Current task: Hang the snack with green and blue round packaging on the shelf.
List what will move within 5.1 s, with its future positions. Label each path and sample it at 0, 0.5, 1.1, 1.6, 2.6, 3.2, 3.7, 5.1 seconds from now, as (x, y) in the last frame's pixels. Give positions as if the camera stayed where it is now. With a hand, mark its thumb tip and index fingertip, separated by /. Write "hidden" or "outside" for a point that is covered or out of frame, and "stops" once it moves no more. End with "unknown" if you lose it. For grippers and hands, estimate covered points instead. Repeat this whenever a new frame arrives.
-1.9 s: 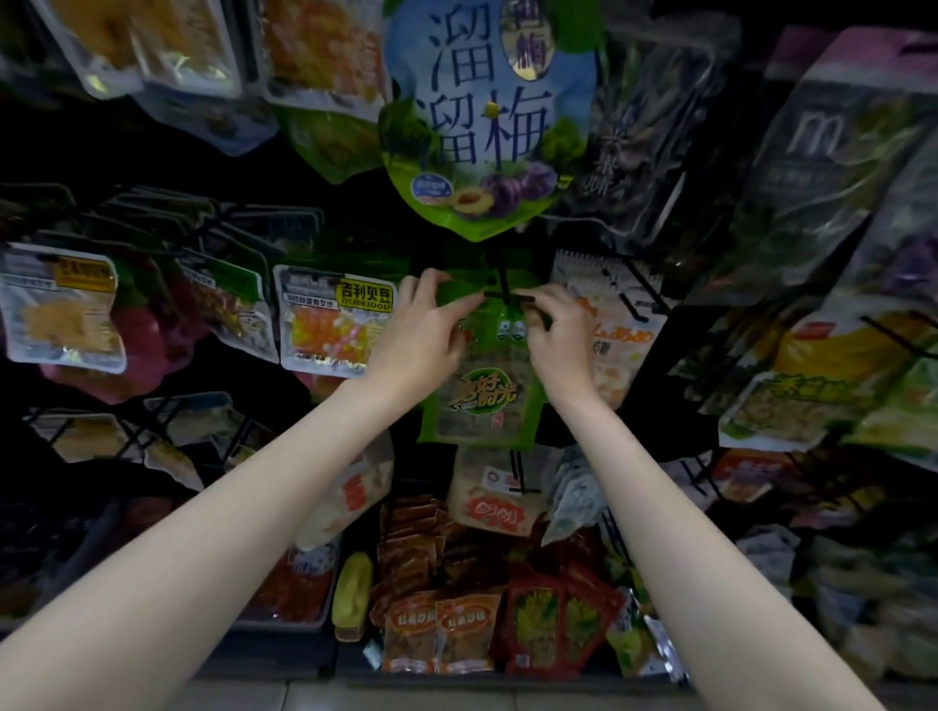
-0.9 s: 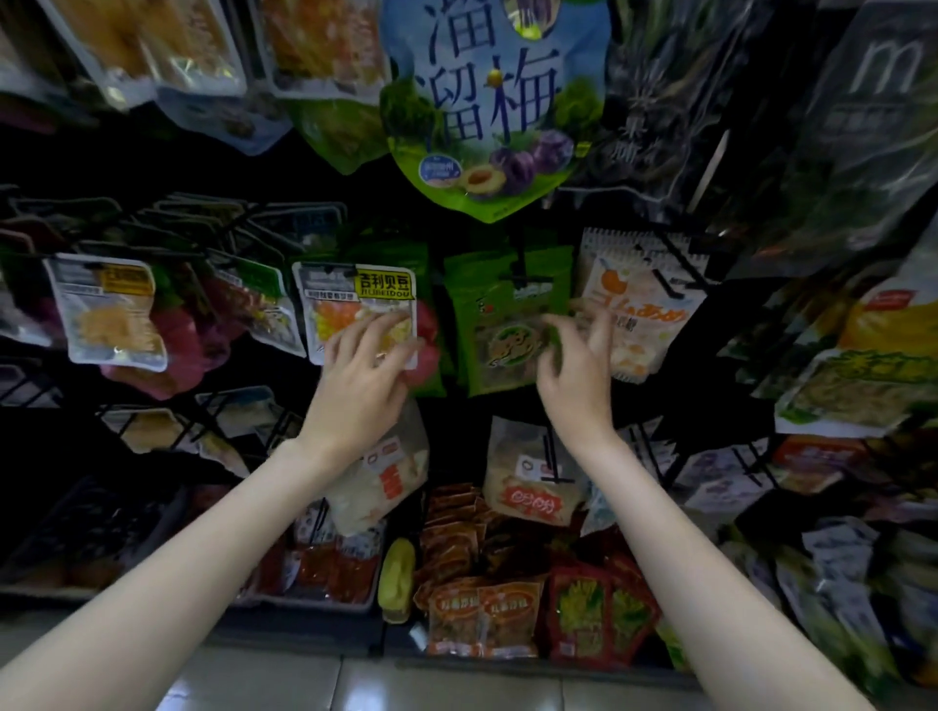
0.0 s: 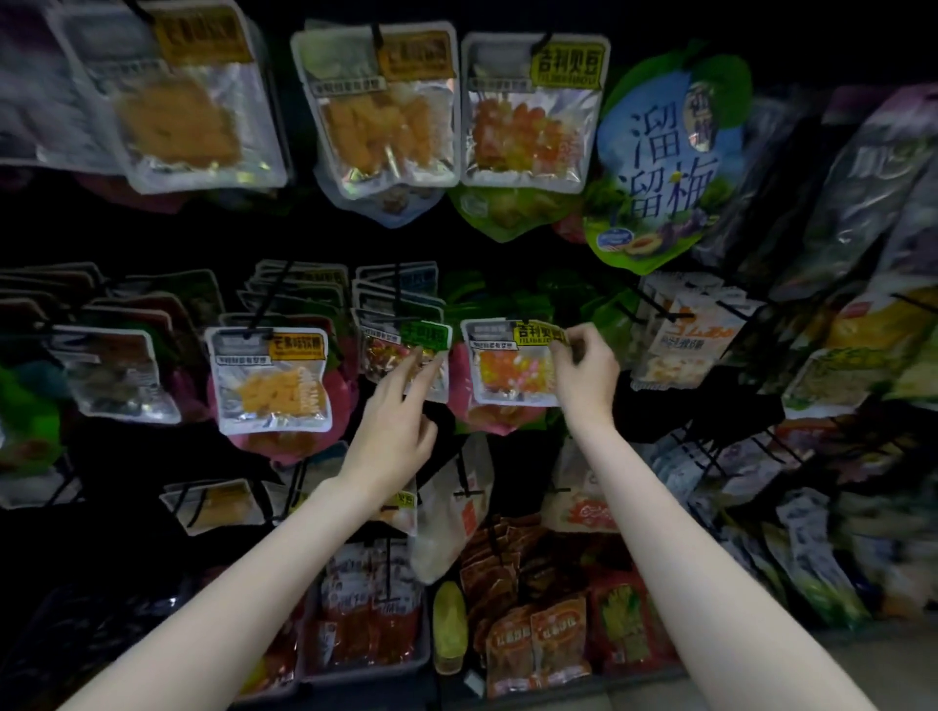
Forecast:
clear jelly bean packet: (513, 362) (519, 277) (439, 270) (336, 391) (173, 652) (274, 607) (298, 539) (300, 504)
clear jelly bean packet: (531, 114) (531, 114) (582, 84) (427, 381) (215, 653) (289, 611) (306, 543) (301, 513)
left hand: (428, 410)/(439, 349) (469, 237)/(461, 223) (396, 216)/(395, 199) (336, 330)/(331, 338) (193, 600)/(188, 598) (272, 572)/(276, 570) (289, 507)/(292, 501) (214, 515)/(234, 480)
right hand: (556, 338)/(558, 346) (588, 164)/(593, 141) outside (447, 291)/(450, 308) (217, 593)/(209, 597) (289, 570)/(293, 567) (309, 506)/(317, 503) (327, 493)/(338, 475)

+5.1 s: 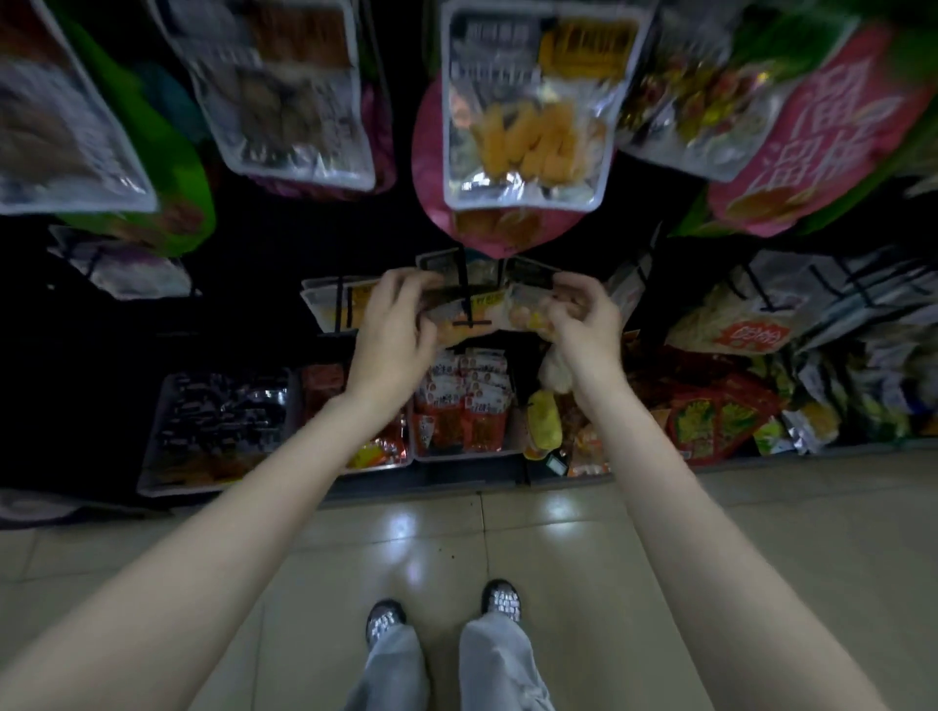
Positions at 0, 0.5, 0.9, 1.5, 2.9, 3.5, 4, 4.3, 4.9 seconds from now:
clear mango candy packet: (538, 110) (531, 114) (597, 107) (860, 10) (577, 340) (452, 403) (355, 349) (353, 357) (366, 359)
left hand: (421, 316)/(435, 275) (479, 139)/(452, 39) (549, 121)/outside outside (507, 349)/(503, 300) (388, 397)/(377, 349) (304, 321)/(291, 277) (317, 337)/(298, 297) (340, 348)/(335, 316)
right hand: (546, 298)/(552, 276) (566, 122)/(602, 89) (637, 94)/outside outside (592, 342)/(588, 299) (471, 397)/(452, 357) (383, 347)/(371, 308) (386, 356)/(364, 317) (402, 354)/(372, 321)

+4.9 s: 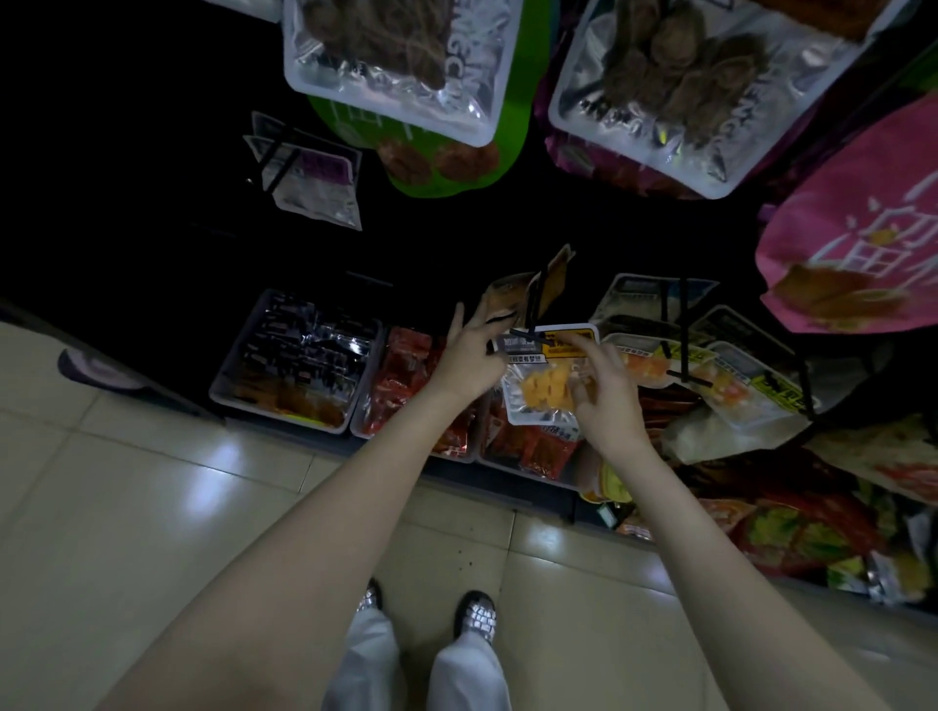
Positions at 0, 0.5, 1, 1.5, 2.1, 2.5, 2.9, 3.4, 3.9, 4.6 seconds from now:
clear mango candy packet: (550, 375) (523, 364) (520, 363) (511, 359) (542, 324) (537, 315) stops
left hand: (506, 347)/(507, 308) (489, 361)/(500, 326) (494, 378)/(520, 343) (501, 386)/(523, 328) (557, 360)/(577, 317) outside outside outside outside unknown
right hand: (578, 379)/(559, 331) (558, 374)/(554, 325) (554, 378)/(552, 326) (541, 373)/(544, 329) (671, 410)/(684, 341) outside outside outside unknown

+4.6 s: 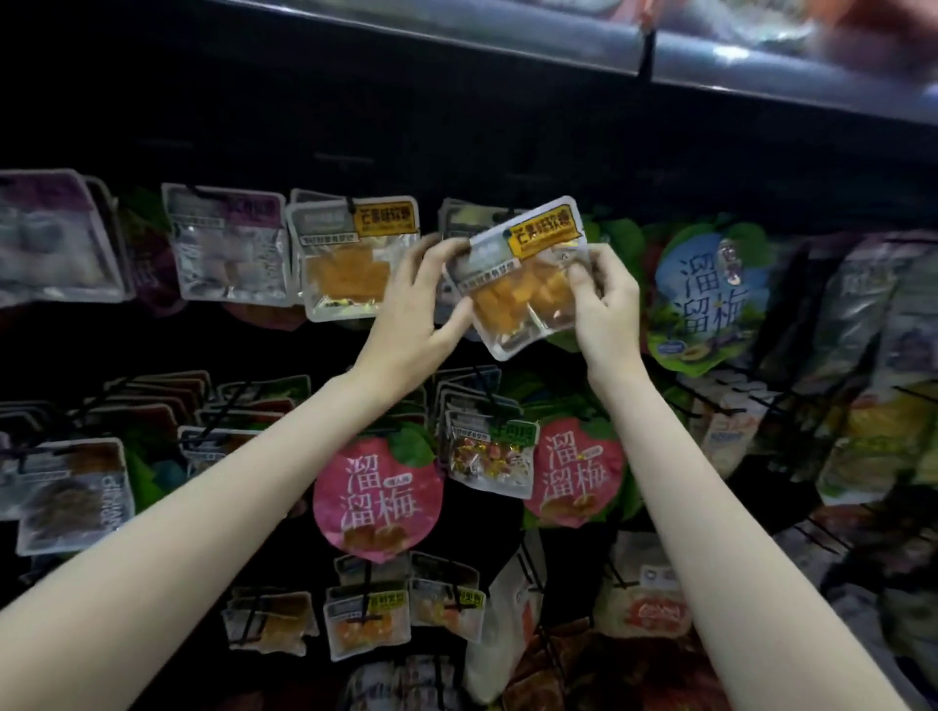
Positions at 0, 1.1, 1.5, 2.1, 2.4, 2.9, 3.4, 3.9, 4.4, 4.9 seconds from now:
clear mango candy packet: (523, 277) (320, 498) outside (298, 694) (301, 687) (265, 665) (250, 672) (259, 689) (265, 663) (269, 632)
clear mango candy packet: (352, 258) (273, 455) outside (261, 662) (274, 637) (268, 623) stops
left hand: (471, 296)/(465, 242) (250, 469)/(251, 465) outside/(179, 710) (240, 647)/(252, 629) (228, 638)/(235, 622) (168, 700)/(189, 677) outside/(173, 694) (171, 710)/(191, 684) (228, 708)/(241, 660) (175, 683)/(199, 639)
right hand: (574, 267)/(558, 268) (336, 451)/(336, 461) (311, 686)/(298, 697) (327, 665)/(323, 659) (328, 663)/(324, 656) (299, 662)/(296, 649) (286, 669)/(276, 645) (271, 695)/(282, 656) (279, 678)/(290, 632) (270, 650)/(294, 605)

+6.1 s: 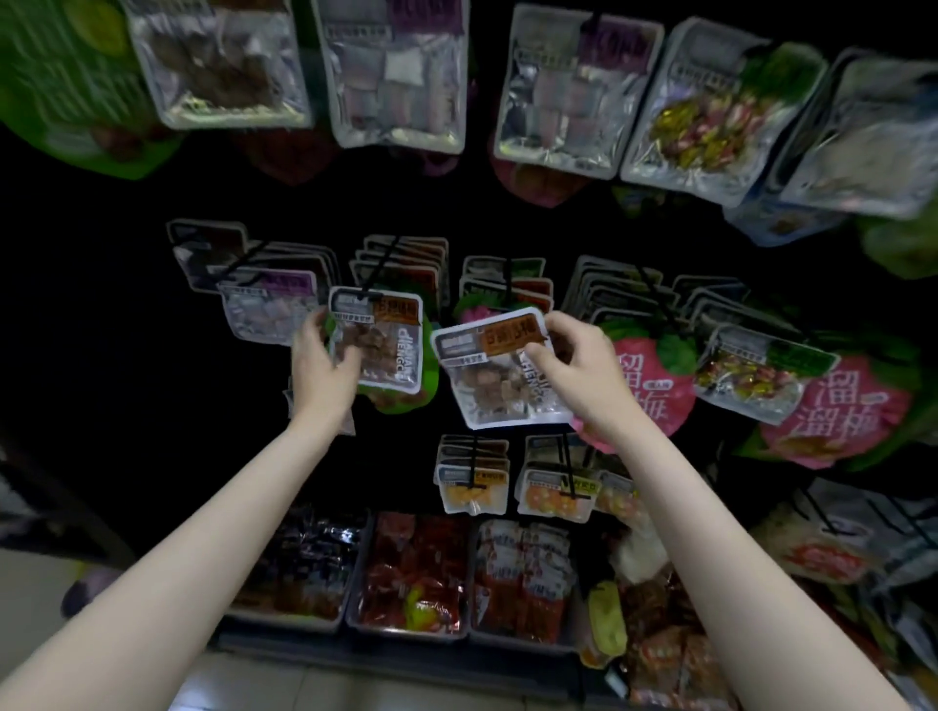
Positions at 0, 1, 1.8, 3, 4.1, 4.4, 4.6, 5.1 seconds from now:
clear dried plum packet: (500, 368) (377, 377) (182, 368) (182, 350) (179, 315) (177, 317) (196, 304) (195, 282)
clear dried plum packet: (377, 339) (327, 339) (134, 331) (142, 303) (166, 260) stops
left hand: (350, 336)/(320, 304) (275, 326)/(259, 331) (87, 288)/(77, 282) (104, 273)/(103, 258) (102, 285)/(101, 255) (124, 314)/(126, 272) (156, 307)/(147, 257) (193, 339)/(202, 295)
right hand: (526, 338)/(517, 336) (384, 335)/(388, 345) (162, 300)/(161, 294) (173, 289)/(181, 283) (160, 269)/(160, 267) (173, 279)/(174, 275) (182, 310)/(201, 291) (287, 339)/(305, 302)

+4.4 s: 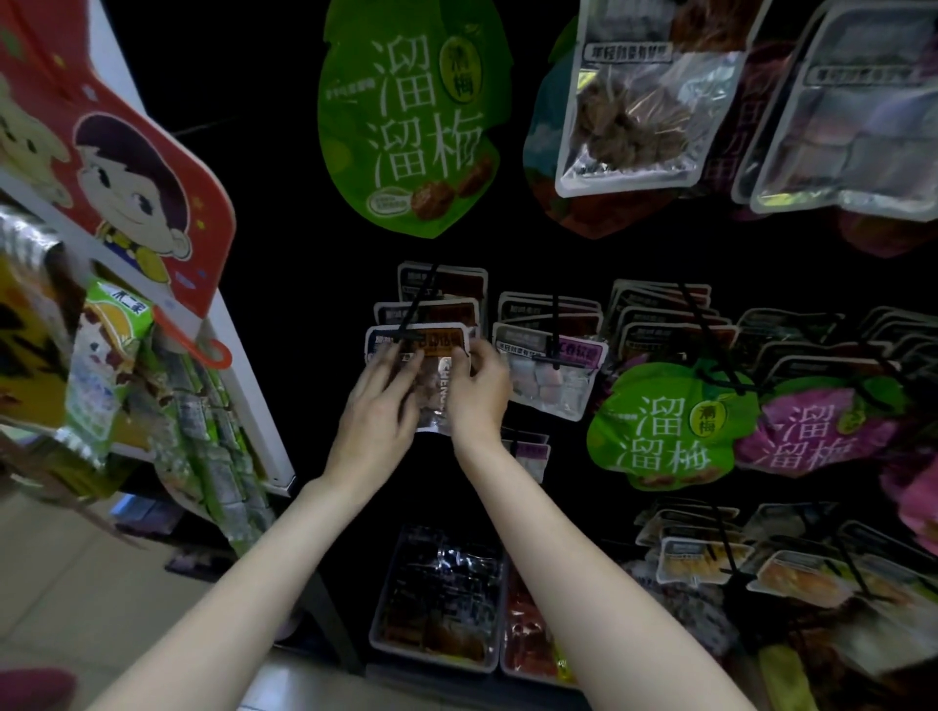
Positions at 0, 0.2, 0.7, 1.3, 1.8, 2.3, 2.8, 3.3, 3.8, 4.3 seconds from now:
clear dried plum packet: (421, 375) (430, 357) (425, 332) stops
clear candy packet with purple label: (550, 371) (550, 371) (550, 371) (545, 405) (541, 590) (512, 534) (507, 531) (513, 495) (520, 485) (520, 485)
clear dried plum packet: (548, 323) (548, 323) (548, 323) (548, 323) (548, 323) (548, 323) (548, 323) (548, 323) (548, 323) (531, 347)
left hand: (414, 389)/(414, 340) (429, 374)/(422, 319) (459, 407)/(463, 356) (468, 417)/(479, 374) (478, 528)/(481, 514) (491, 526)/(491, 495) (490, 522)/(492, 492) (476, 521)/(469, 483) (477, 415)/(485, 372) (454, 396)/(461, 353)
right hand: (464, 348)/(455, 341) (460, 379)/(467, 354) (591, 420)/(606, 375) (586, 396)/(582, 398) (566, 551)/(556, 554) (551, 517)/(540, 517) (542, 510)/(534, 511) (549, 527)/(550, 495) (584, 416)/(601, 371) (581, 346)/(587, 340)

